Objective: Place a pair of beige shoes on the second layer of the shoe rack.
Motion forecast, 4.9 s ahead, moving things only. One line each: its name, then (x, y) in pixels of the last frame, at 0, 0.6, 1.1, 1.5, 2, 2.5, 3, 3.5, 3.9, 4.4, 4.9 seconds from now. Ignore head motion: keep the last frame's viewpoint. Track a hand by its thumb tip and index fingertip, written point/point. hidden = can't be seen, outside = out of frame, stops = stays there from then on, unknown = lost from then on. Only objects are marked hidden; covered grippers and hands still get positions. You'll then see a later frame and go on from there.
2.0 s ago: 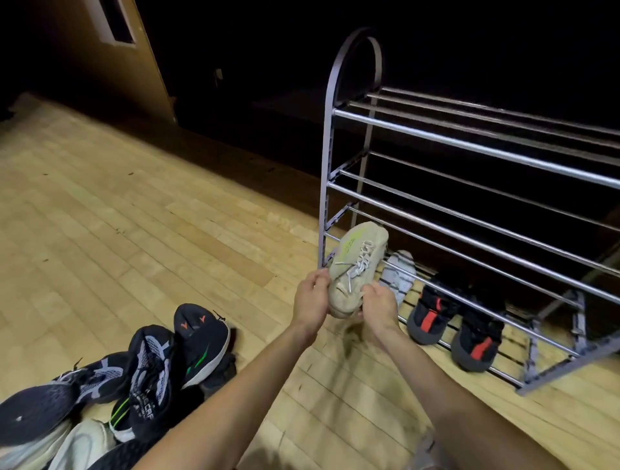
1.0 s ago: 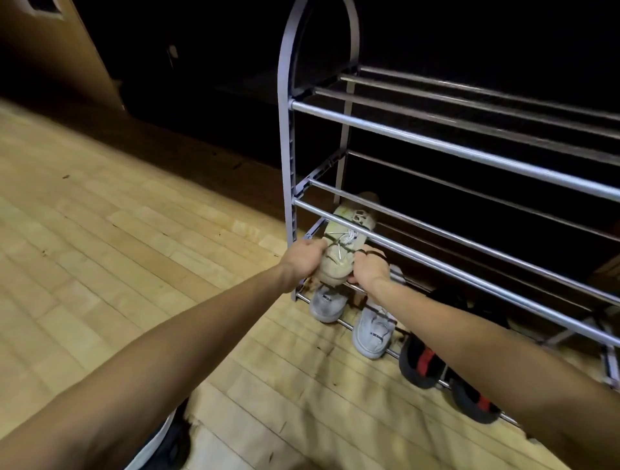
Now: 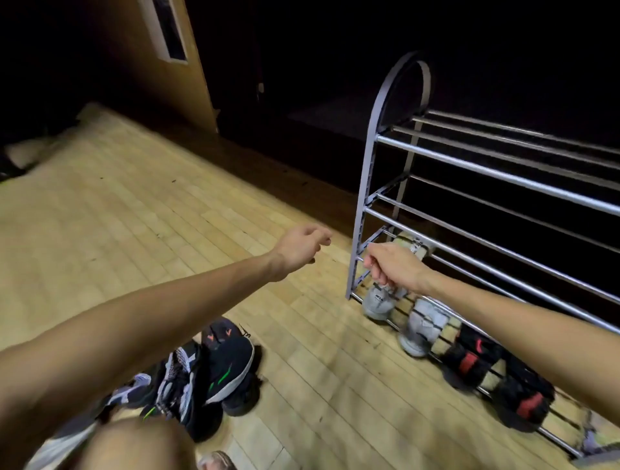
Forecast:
beige lace-up shoe: hidden outside outside outside outside outside outside outside outside (8, 412) (318, 323)
left hand: (328, 231)/(331, 236) (107, 332)/(125, 330) (79, 423)/(89, 422) (75, 449)/(80, 447) outside outside outside outside outside/(2, 462) (117, 386)/(172, 366) (296, 321)/(311, 320)
right hand: (372, 248)/(367, 269) (258, 292)/(249, 311) (200, 366)/(193, 383) (177, 389)/(173, 404) (132, 397)/(128, 413) (80, 422)/(80, 440) (60, 423)/(57, 450) (45, 407)/(36, 438) (63, 381)/(57, 401) (174, 319)/(179, 335) (349, 288)/(347, 300)

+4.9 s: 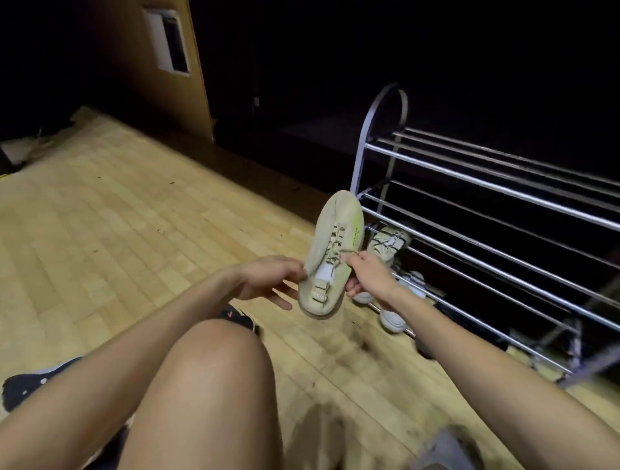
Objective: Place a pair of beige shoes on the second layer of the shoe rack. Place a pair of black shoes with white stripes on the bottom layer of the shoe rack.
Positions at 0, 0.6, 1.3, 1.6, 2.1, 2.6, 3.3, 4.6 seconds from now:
beige lace-up shoe: (331, 254) (391, 286) (417, 264) (422, 263) (417, 256) stops
left hand: (305, 276)/(316, 279) (392, 284)/(377, 301) (400, 264)/(403, 270) (409, 258)/(412, 266) (413, 249)/(413, 255) (410, 263)/(405, 255) (406, 266)/(410, 262) (214, 259)/(227, 259)
right hand: (344, 258)/(342, 269) (409, 284)/(404, 297) (433, 266)/(425, 276) (437, 267)/(428, 277) (428, 264)/(421, 267) (428, 268)/(430, 264) (429, 271)/(426, 267) (319, 237)/(313, 264)

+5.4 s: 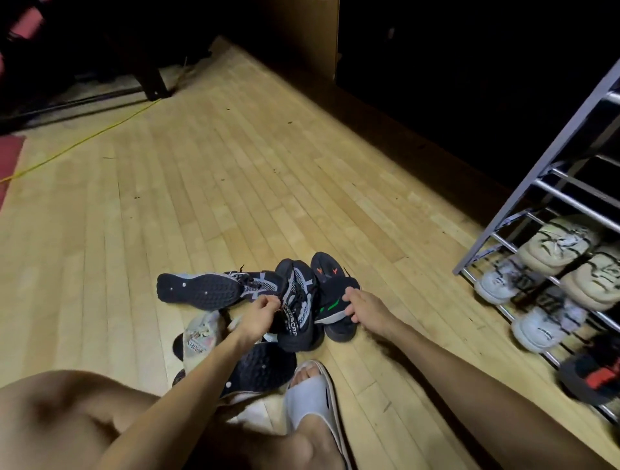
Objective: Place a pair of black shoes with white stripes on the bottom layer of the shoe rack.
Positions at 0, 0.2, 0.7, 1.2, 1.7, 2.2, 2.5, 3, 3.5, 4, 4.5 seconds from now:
black shoe with white stripes: (297, 304) (297, 304) (299, 304) (334, 279) (474, 281) outside outside outside outside outside outside
left hand: (277, 299)/(281, 305) (273, 299)/(274, 304) (290, 308)/(289, 311) (315, 295)/(325, 284) (449, 296)/(464, 288) outside outside outside outside outside outside
right hand: (349, 290)/(344, 307) (333, 300)/(333, 316) (306, 314)/(310, 327) (342, 304)/(345, 302) (482, 324)/(482, 322) outside outside outside outside outside outside

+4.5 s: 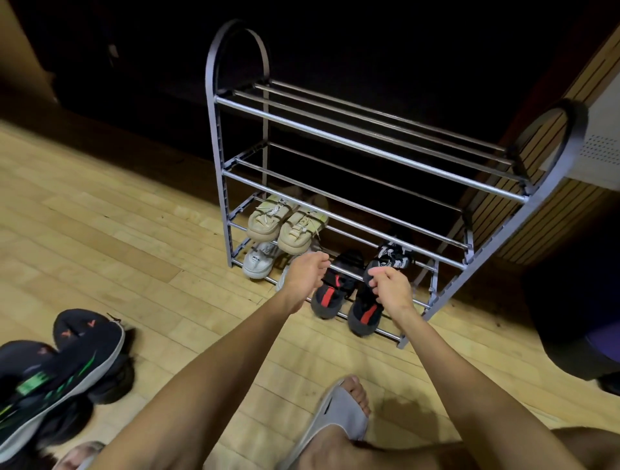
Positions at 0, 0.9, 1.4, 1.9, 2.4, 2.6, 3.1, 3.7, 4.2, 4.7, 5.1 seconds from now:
white knit shoe with green stripe and black sole: outside outside outside outside outside outside outside (148, 326) (153, 349) (121, 386) (130, 382)
left hand: (324, 257)/(329, 260) (91, 304)/(109, 310) outside outside outside outside outside (115, 369)/(146, 353) (134, 393)/(154, 388) (83, 378)/(85, 384) outside
right hand: (378, 273)/(366, 274) (163, 275)/(154, 301) (93, 320)/(83, 342) (61, 342)/(54, 366) (28, 363)/(22, 389) (42, 360)/(39, 386) (60, 327)/(52, 351) (174, 288)/(180, 282) (163, 325)/(166, 323) (133, 332)/(131, 341) (73, 312)/(78, 319)

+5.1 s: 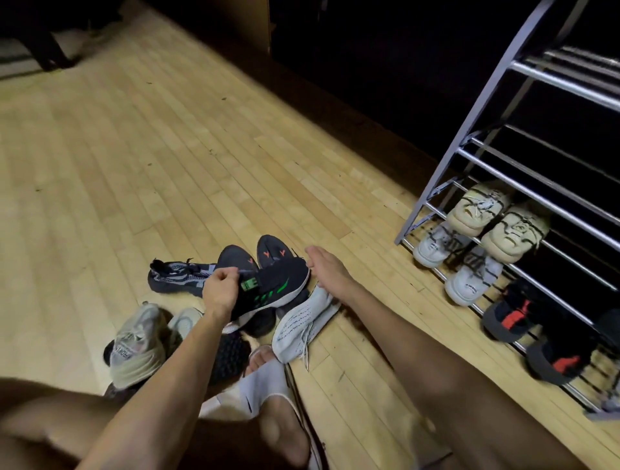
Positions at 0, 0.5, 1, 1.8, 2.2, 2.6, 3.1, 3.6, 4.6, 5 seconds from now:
black shoe with white stripes: (182, 277) (182, 277) (191, 270) (312, 247) (404, 283) (504, 288) (585, 314) (619, 298) (589, 282) (578, 286)
left hand: (234, 269)/(240, 275) (204, 279)/(192, 290) (211, 286)/(207, 296) (278, 254)/(296, 239) (365, 268)/(386, 258) (427, 246)/(443, 250) (518, 255)/(523, 260) (567, 279)/(567, 294) (576, 276)/(589, 293) (520, 255)/(531, 263)
right hand: (309, 247)/(302, 252) (291, 265)/(286, 274) (296, 263)/(290, 273) (395, 226)/(406, 215) (473, 251)/(455, 254) (577, 306)/(562, 308) outside/(616, 360) (615, 332)/(606, 326) (580, 289)/(558, 296) (603, 319)/(604, 319)

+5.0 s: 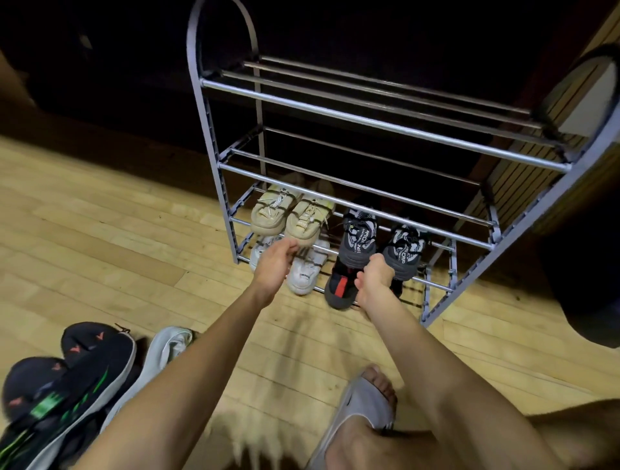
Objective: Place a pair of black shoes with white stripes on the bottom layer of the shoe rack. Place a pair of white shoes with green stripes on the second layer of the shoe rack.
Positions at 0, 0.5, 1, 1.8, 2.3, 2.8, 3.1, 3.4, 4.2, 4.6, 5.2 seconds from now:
white knit shoe with green stripe and black sole: (153, 368) (153, 368) (153, 368) (142, 395) (137, 385) (157, 331) (183, 229) (239, 196) (282, 178) (281, 156) (281, 146)
left hand: (291, 241)/(305, 244) (154, 274)/(179, 277) (82, 350)/(110, 350) (128, 421)/(110, 416) (97, 398)/(113, 382) (92, 336)/(115, 326) (89, 199)/(99, 206) (178, 181)/(188, 210) (263, 181)/(278, 189) (255, 138)/(269, 151) (249, 136)/(257, 154)
right hand: (371, 263)/(370, 263) (280, 265)/(267, 272) (215, 291)/(201, 321) (163, 339)/(161, 364) (162, 347)/(163, 324) (191, 322)/(189, 311) (216, 234)/(231, 231) (257, 204)/(258, 212) (300, 182)/(296, 203) (298, 150)/(287, 179) (296, 142)/(289, 162)

